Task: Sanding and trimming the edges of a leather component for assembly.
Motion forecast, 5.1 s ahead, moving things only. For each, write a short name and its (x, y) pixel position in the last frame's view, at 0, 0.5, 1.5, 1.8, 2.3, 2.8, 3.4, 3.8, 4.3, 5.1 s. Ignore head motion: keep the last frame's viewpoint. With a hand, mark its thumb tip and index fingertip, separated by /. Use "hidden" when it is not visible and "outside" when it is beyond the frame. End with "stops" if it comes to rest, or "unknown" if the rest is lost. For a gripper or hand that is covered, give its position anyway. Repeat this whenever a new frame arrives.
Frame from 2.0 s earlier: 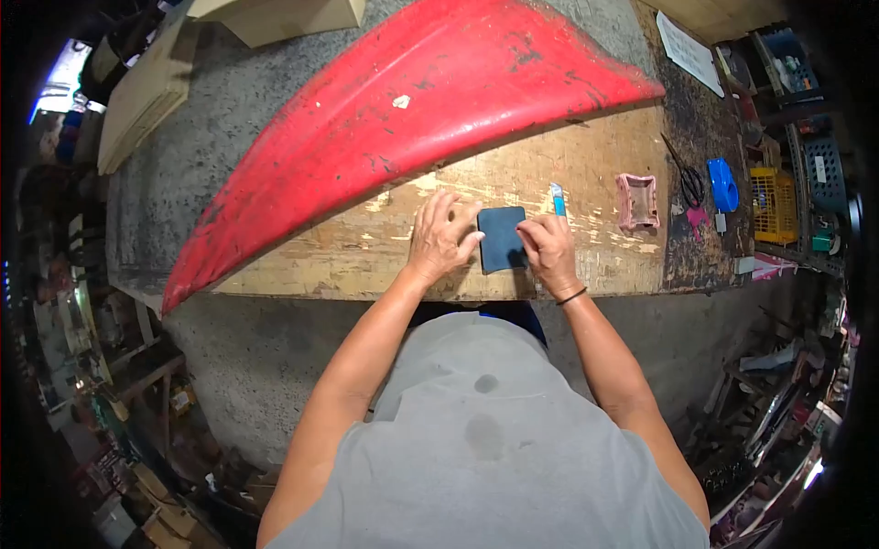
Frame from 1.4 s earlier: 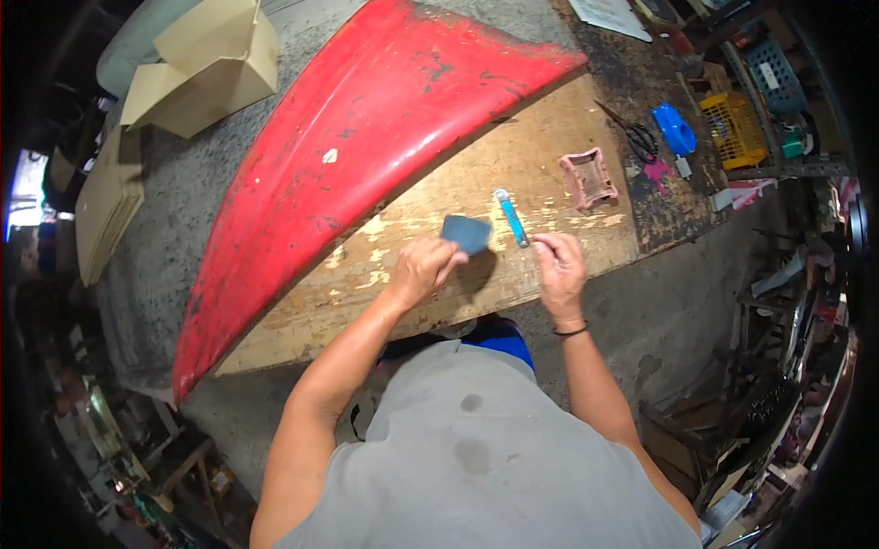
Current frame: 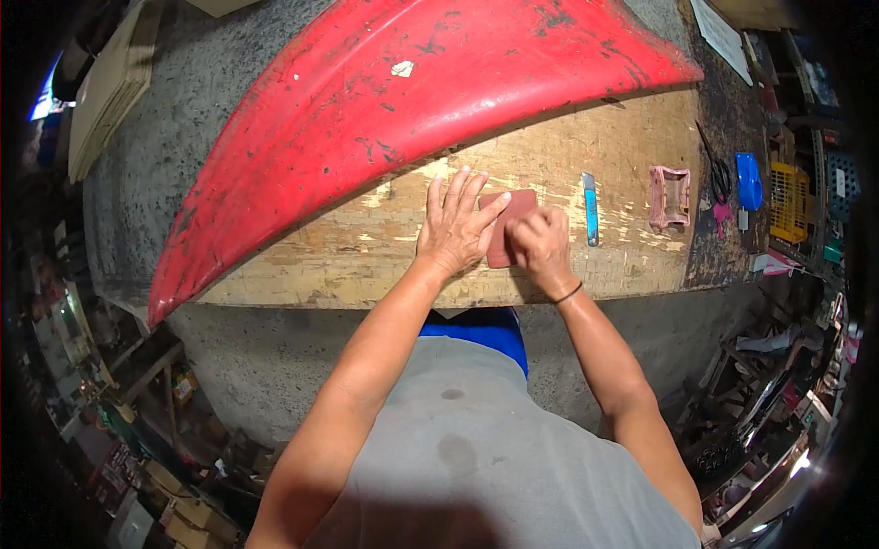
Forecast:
right hand: (516, 236)/(513, 228) (523, 219)/(523, 210) (523, 219)/(522, 210) (521, 221)/(519, 214) (520, 223)/(517, 217) (566, 206)/(563, 207) (564, 222)/(559, 221) (515, 220)/(520, 213) (517, 220)/(521, 212) (513, 225)/(514, 219)

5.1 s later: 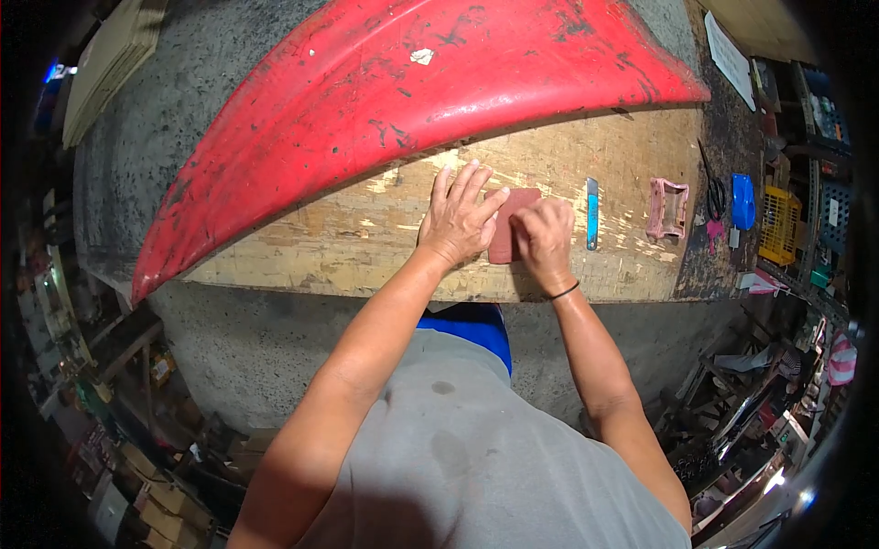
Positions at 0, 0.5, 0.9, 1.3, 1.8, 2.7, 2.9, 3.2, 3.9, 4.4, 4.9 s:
red sandpaper piece with dark blue backing: (508, 224) (513, 216) (512, 223) (506, 221) (510, 224) (511, 216) (510, 224) (509, 223) (510, 221) (511, 224) (628, 384)
tiny dark component: hidden hidden hidden hidden hidden hidden hidden hidden hidden (626, 239) (711, 280)
left hand: (489, 216)/(504, 192) (489, 215)/(503, 191) (488, 214)/(503, 191) (486, 214)/(503, 192) (488, 213)/(503, 191) (487, 212)/(503, 192) (488, 212)/(503, 191) (488, 213)/(504, 190) (487, 213)/(502, 191) (483, 206)/(490, 181) (588, 343)/(602, 335)
right hand: (516, 223)/(517, 217) (504, 233)/(506, 228) (524, 214)/(525, 209) (509, 226)/(512, 222) (525, 212)/(528, 205) (504, 231)/(505, 228) (522, 216)/(524, 211) (525, 211)/(529, 206) (520, 218)/(523, 213) (630, 243)/(629, 237) (713, 287)/(714, 274)

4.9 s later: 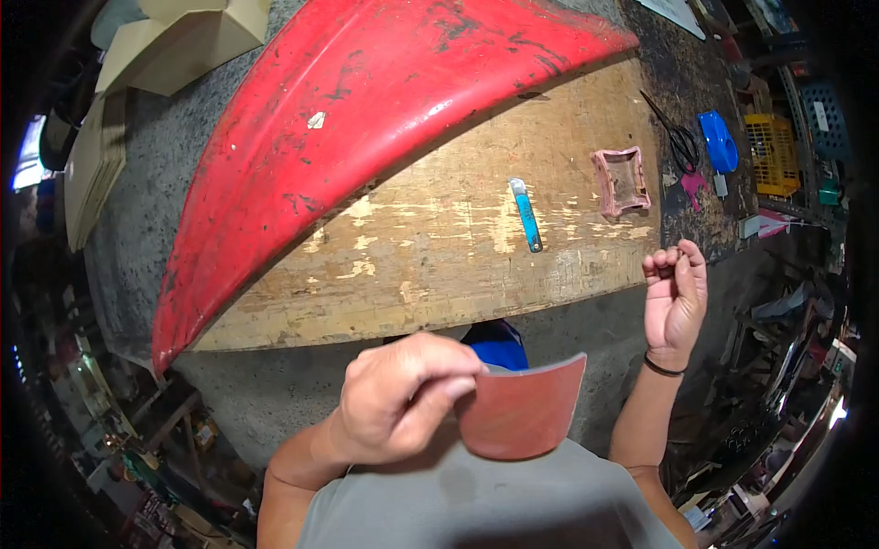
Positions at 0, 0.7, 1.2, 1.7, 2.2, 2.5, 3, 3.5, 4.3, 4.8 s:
red sandpaper piece with dark blue backing: (522, 409) (446, 269) stops
black-handled scissors: (676, 137) (676, 137) (676, 137) (676, 137) (676, 137) (676, 137) (676, 137) (676, 137) (662, 127) (711, 169)
tiny dark component: (680, 251) (527, 231) (501, 226) (493, 234) (491, 235) (463, 229) hidden hidden (487, 311) (507, 290)
left hand: (462, 368)/(469, 360) (523, 272)/(525, 226) (495, 258)/(500, 216) (485, 249)/(493, 214) (472, 241)/(487, 226) (453, 237)/(469, 216) (481, 339)/(492, 313) (633, 465)/(651, 478) (488, 315)/(484, 307) (505, 297)/(499, 285)
right hand: (684, 258)/(682, 243) (528, 237)/(514, 244) (504, 231)/(482, 239) (506, 235)/(495, 246) (507, 237)/(503, 228) (521, 227)/(512, 232) (501, 265)/(505, 262) (666, 255)/(666, 257) (669, 138)/(667, 115) (709, 169)/(692, 149)

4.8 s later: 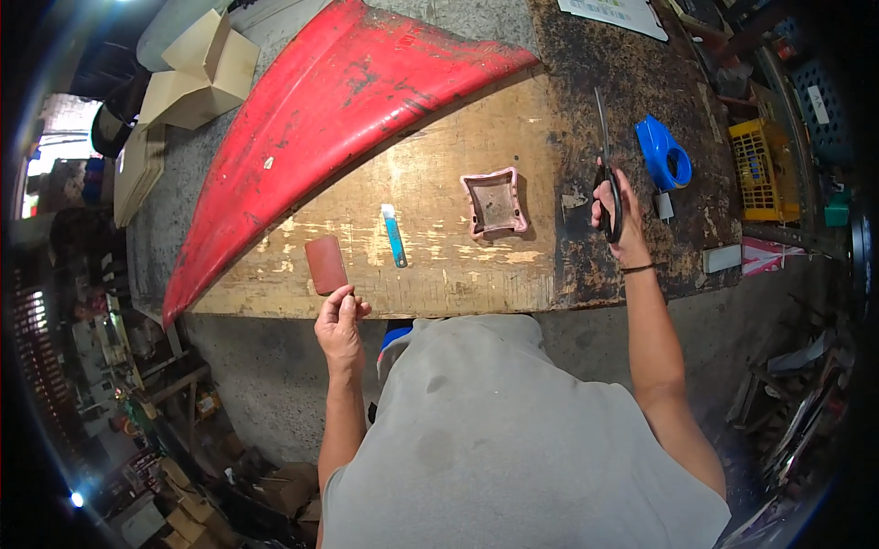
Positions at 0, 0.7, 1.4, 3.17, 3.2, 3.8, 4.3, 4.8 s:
black-handled scissors: (607, 178) (364, 249) (326, 237) (332, 253) (332, 253) (329, 255) (335, 281) (361, 238)
tiny dark component: (353, 292) (301, 238) (304, 230) (298, 237) (299, 237) (306, 245) (303, 247) (272, 247)
left hand: (347, 296)/(349, 288) (285, 235)/(307, 249) (287, 225)/(306, 240) (293, 245)/(294, 233) (294, 245)/(294, 233) (298, 247)/(302, 244) (306, 253)/(297, 242) (257, 252)/(284, 256)
right hand: (603, 180)/(600, 161) (423, 264)/(361, 221) (370, 248)/(323, 214) (383, 274)/(333, 233) (382, 274)/(332, 233) (379, 275)/(336, 234) (350, 323)/(361, 271) (399, 267)/(365, 212)

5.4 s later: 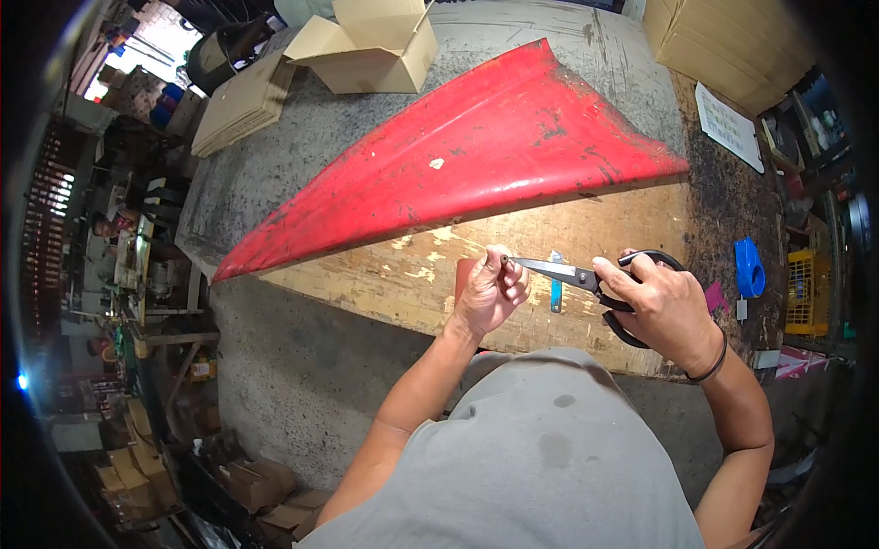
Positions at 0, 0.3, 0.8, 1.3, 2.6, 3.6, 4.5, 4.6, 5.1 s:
black-handled scissors: (593, 281) (596, 277) (585, 257) (584, 250) (584, 258) (588, 249) (597, 248) (598, 248) (600, 263)
tiny dark component: (503, 257) (502, 254) (512, 255) (515, 252) (507, 256) (511, 254) (517, 246) (517, 246) (514, 240)
left hand: (483, 249)/(506, 270) (486, 246)/(506, 261) (494, 253)/(504, 254) (506, 253)/(508, 249) (493, 251)/(500, 249) (497, 250)/(509, 252) (505, 246)/(510, 242) stops
right hand: (617, 312)/(602, 263) (618, 308)/(606, 263) (612, 294)/(594, 250) (613, 291)/(595, 245) (617, 299)/(594, 248) (626, 279)/(599, 234) (635, 286)/(608, 236) (635, 287)/(608, 235) (612, 311)/(600, 258)

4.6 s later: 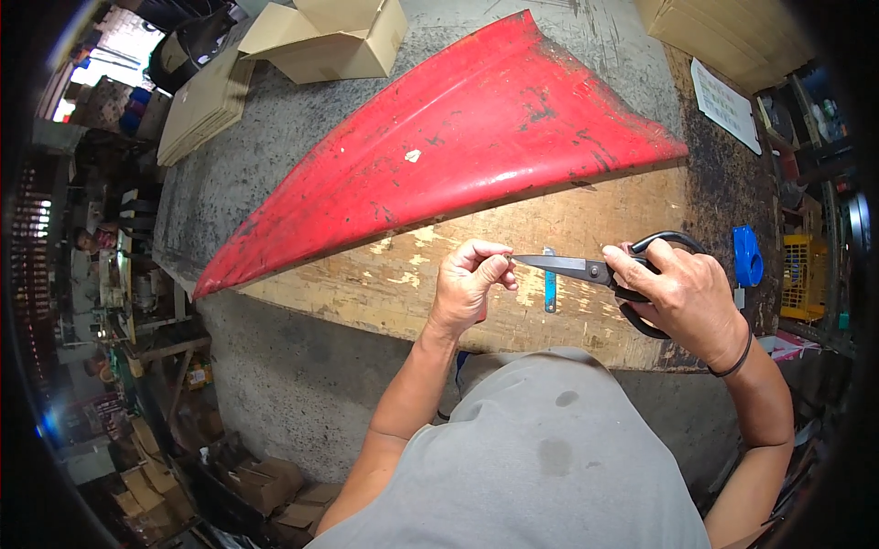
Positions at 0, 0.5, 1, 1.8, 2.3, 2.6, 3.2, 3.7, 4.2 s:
black-handled scissors: (604, 273) (605, 288) (594, 273) (595, 257) (691, 280) (684, 280) (703, 288) stops
tiny dark component: (510, 257) (505, 250) (487, 235) (507, 250) hidden hidden hidden hidden hidden
left hand: (497, 258)/(502, 252) (504, 257)/(502, 247) (476, 236)/(481, 229) (499, 250)/(501, 246) (532, 309)/(533, 308) (579, 309)/(577, 303) (621, 308)/(615, 304) (603, 297)/(601, 294) (629, 278)/(629, 279)
right hand: (640, 304)/(615, 253) (614, 330)/(604, 274) (605, 319)/(603, 260) (624, 282)/(600, 238) (681, 295)/(699, 268) (678, 295)/(688, 273) (624, 317)/(620, 306) (726, 289)/(725, 289) (739, 297)/(738, 291)

